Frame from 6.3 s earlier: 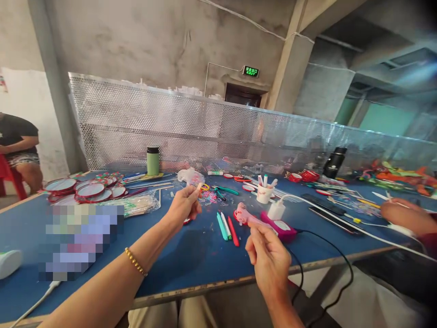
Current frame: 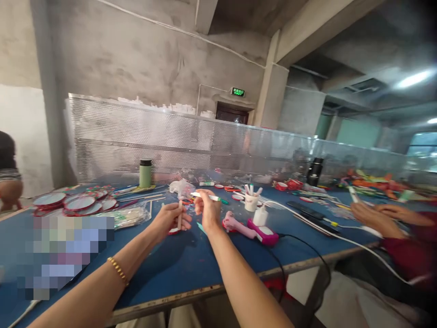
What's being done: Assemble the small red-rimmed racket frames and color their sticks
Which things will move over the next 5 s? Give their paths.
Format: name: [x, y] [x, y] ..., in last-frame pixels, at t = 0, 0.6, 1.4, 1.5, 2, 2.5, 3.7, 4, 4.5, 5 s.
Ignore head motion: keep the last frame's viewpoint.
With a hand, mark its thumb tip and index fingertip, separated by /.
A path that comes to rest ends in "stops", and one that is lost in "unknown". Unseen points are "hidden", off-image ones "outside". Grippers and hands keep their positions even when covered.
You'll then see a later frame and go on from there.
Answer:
flat wooden stick: [180, 215] [182, 215] [183, 219] stops
left hand: [188, 208]/[187, 211] [188, 206]/[189, 209] [190, 211]/[191, 214] [191, 211]/[192, 213] [193, 212]/[194, 217] stops
right hand: [201, 192]/[198, 192] [196, 189]/[195, 193] [193, 195]/[194, 203] stops

